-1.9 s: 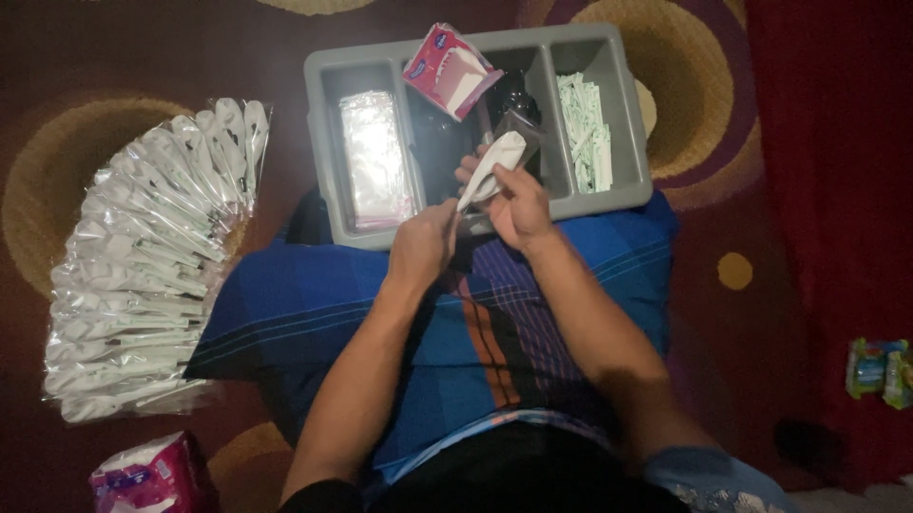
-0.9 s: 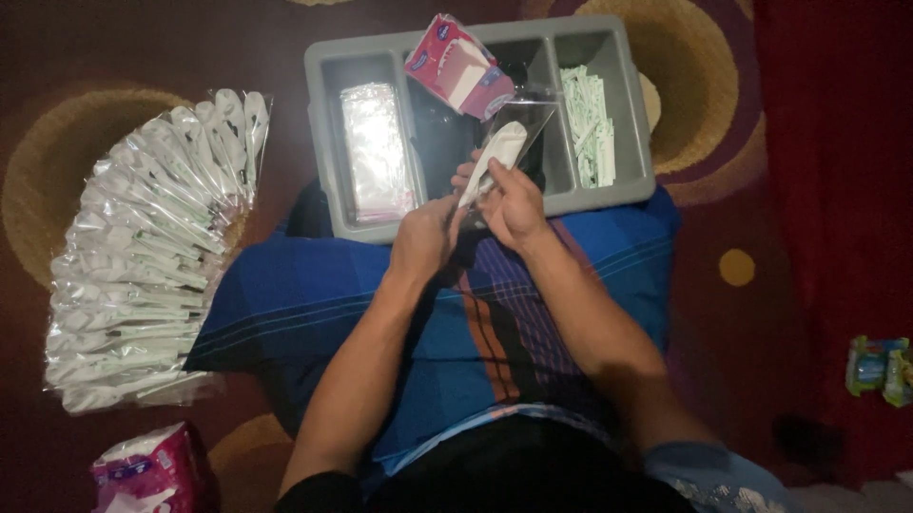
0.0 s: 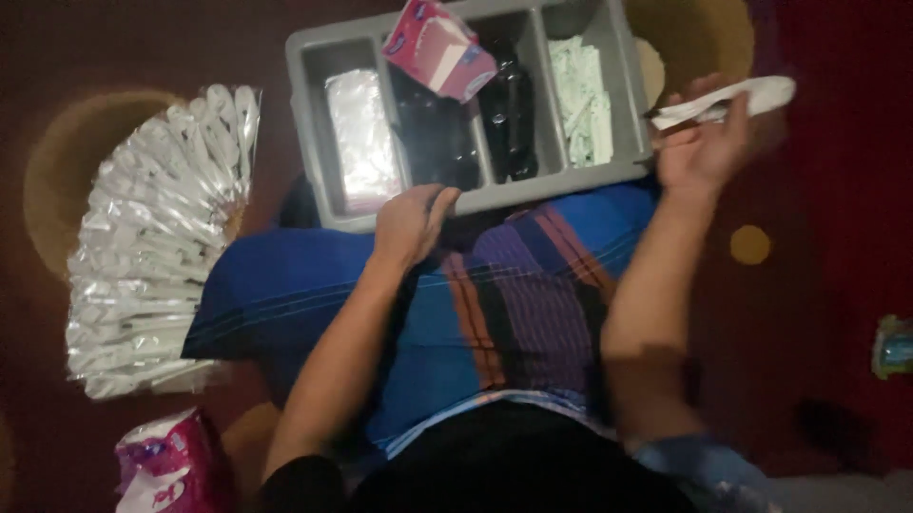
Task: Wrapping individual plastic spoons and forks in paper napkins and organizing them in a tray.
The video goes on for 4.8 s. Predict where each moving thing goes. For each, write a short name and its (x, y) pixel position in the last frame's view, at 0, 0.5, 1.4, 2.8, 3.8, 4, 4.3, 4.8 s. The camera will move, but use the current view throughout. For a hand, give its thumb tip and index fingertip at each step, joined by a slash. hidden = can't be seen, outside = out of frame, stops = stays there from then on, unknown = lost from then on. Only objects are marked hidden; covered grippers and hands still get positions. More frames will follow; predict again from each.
napkin-wrapped cutlery in clear sleeve: (722, 103) (689, 100) (695, 88) (508, 134) (483, 139) stops
paper-wrapped toothpick: hidden hidden (593, 78) (474, 180) (464, 181) stops
left hand: (452, 193)/(443, 206) (576, 117)/(570, 120) (583, 100)/(579, 96) (461, 205)/(459, 199) (459, 200)/(449, 199) (457, 198)/(445, 198) (453, 193)/(448, 197) (452, 197)/(454, 203)
right hand: (746, 95)/(725, 79) (717, 90)/(702, 77) (728, 76)/(711, 63) (517, 116)/(500, 112) (486, 132)/(468, 129) (479, 137)/(461, 133) stops

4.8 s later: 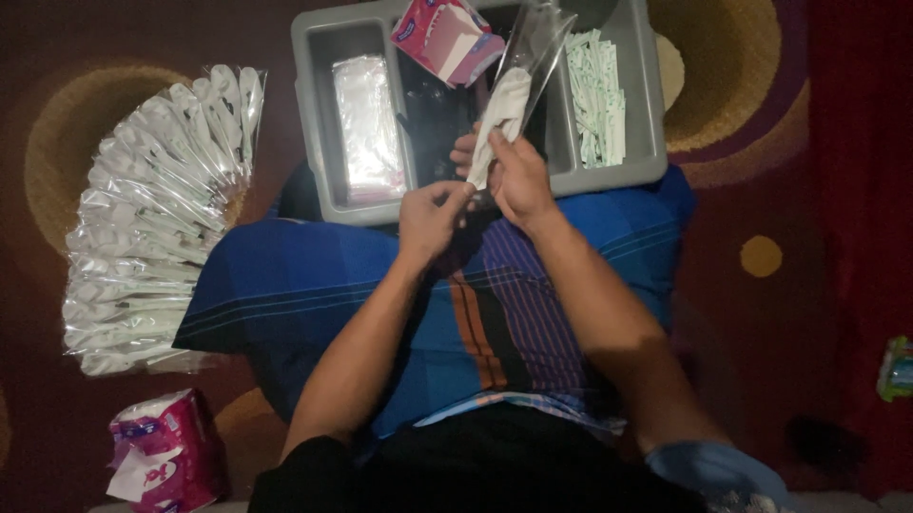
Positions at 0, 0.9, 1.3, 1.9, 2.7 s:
napkin-wrapped cutlery in clear sleeve: (499, 124) (492, 106) (481, 100) (486, 96) (343, 104)
left hand: (470, 188)/(471, 194) (471, 181)/(448, 168) (458, 174)/(436, 171) (447, 171)/(448, 155) (370, 145)/(364, 141)
right hand: (498, 130)/(480, 125) (472, 138)/(457, 148) (453, 148)/(450, 166) (488, 181)/(482, 164) (439, 245)/(443, 248)

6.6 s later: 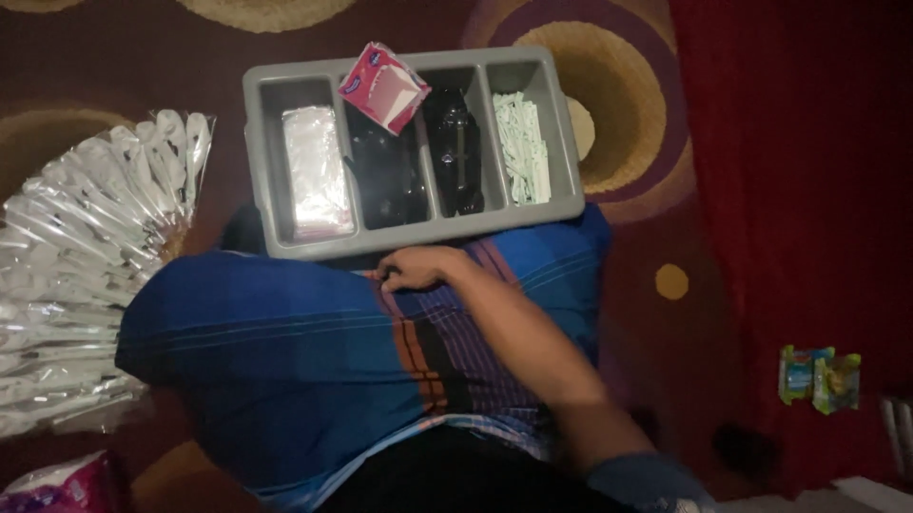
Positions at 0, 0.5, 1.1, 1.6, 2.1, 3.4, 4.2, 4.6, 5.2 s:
right hand: (384, 291)/(380, 280) (383, 291)/(380, 280) (386, 295)/(379, 280) (506, 181)/(510, 178) (507, 172)/(508, 165) (462, 201)/(469, 170) (457, 199)/(458, 189) (453, 192)/(458, 183) (464, 180)/(467, 165)

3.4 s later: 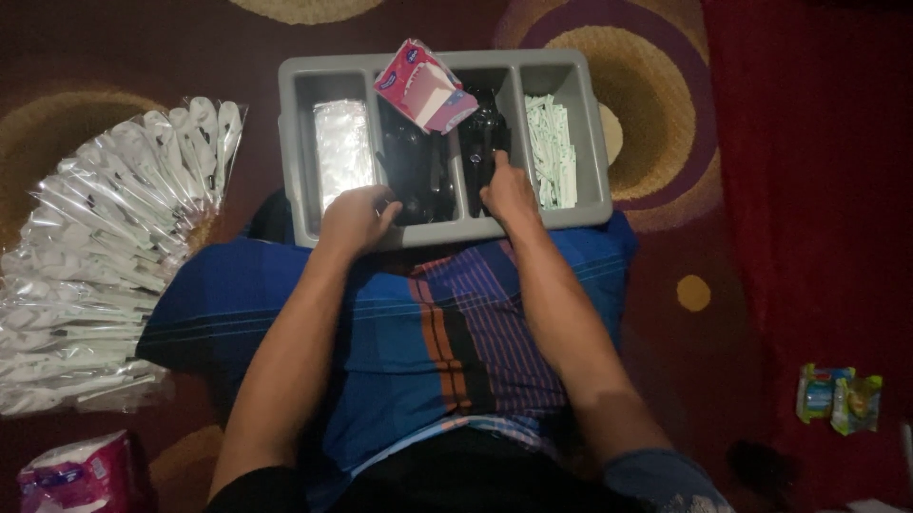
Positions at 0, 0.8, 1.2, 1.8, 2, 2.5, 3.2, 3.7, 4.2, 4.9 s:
left hand: (392, 206)/(387, 200) (393, 206)/(388, 200) (395, 207)/(389, 200) (396, 208)/(389, 195) (396, 208)/(390, 198) (396, 206)/(389, 194) (392, 204)/(387, 199) (400, 171)/(397, 164) (456, 109)/(419, 89) (426, 127)/(422, 107)
right hand: (491, 189)/(499, 158) (486, 187)/(487, 177) (482, 180)/(487, 171) (495, 167)/(498, 153) (497, 157)/(502, 150) (506, 154)/(502, 145) (503, 173)/(489, 137) (480, 177)/(483, 158) (475, 191)/(478, 174) (473, 189)/(476, 175)

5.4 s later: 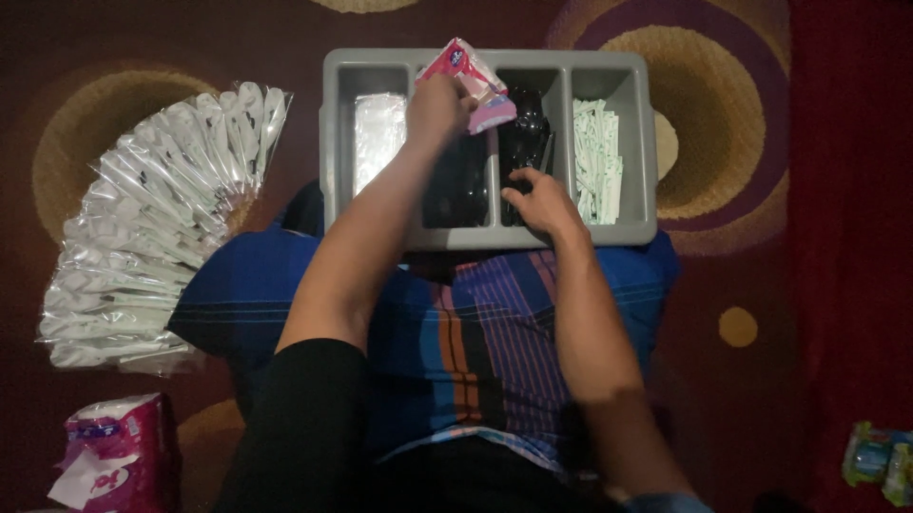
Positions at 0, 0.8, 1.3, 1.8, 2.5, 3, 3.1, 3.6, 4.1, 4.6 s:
white paper napkin: hidden hidden hidden hidden (495, 141) (491, 186) (490, 190) (489, 206) (499, 201) (502, 204)
left hand: (469, 103)/(467, 103) (459, 119)/(459, 109) (458, 111)/(451, 102) (463, 105)/(463, 101) (499, 187)/(503, 180) (502, 250)/(498, 249) (499, 255)/(494, 251) (487, 209)/(486, 196) (484, 235)/(480, 230) (460, 265)/(456, 264)
right hand: (509, 196)/(515, 179) (505, 198)/(511, 181) (505, 197)/(512, 181) (507, 198)/(508, 181) (548, 146)/(515, 159) (499, 174)/(501, 169) (500, 171)/(501, 167) (514, 176)/(505, 167) (527, 166)/(520, 155) (550, 152)/(546, 138)

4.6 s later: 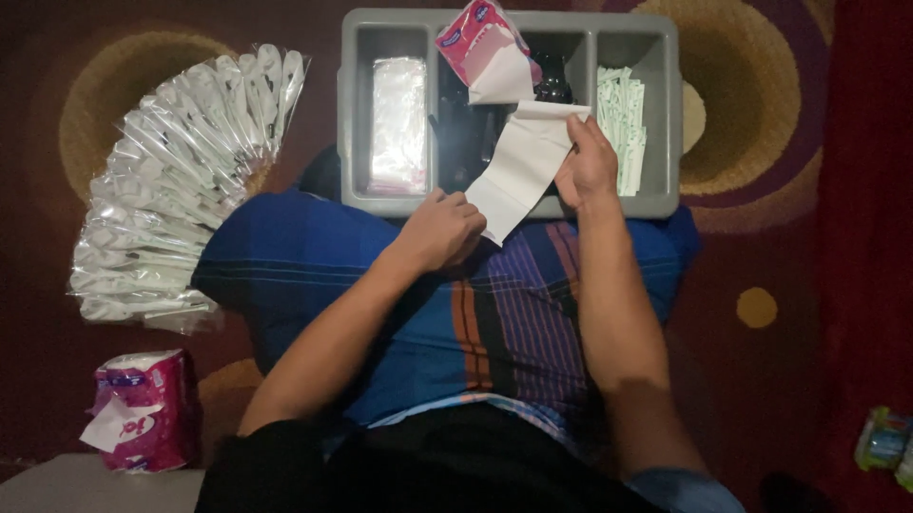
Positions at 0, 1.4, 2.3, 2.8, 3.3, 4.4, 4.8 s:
small pink tissue pack: (485, 46) (475, 31) (486, 23) (492, 42) stops
white paper napkin: (522, 171) (491, 170) (478, 157) (481, 159) (485, 164) (503, 184) (492, 180)
left hand: (477, 233)/(473, 232) (461, 215)/(459, 208) (463, 211)/(461, 207) (464, 212)/(463, 208) (465, 213)/(468, 204) (497, 251)/(487, 243) (492, 201)/(485, 180)
right hand: (574, 117)/(571, 103) (506, 52)/(500, 41) (505, 38)/(496, 19) (504, 93)/(507, 68) (561, 106)/(567, 89) (515, 164)/(521, 146) (506, 189)/(519, 158)

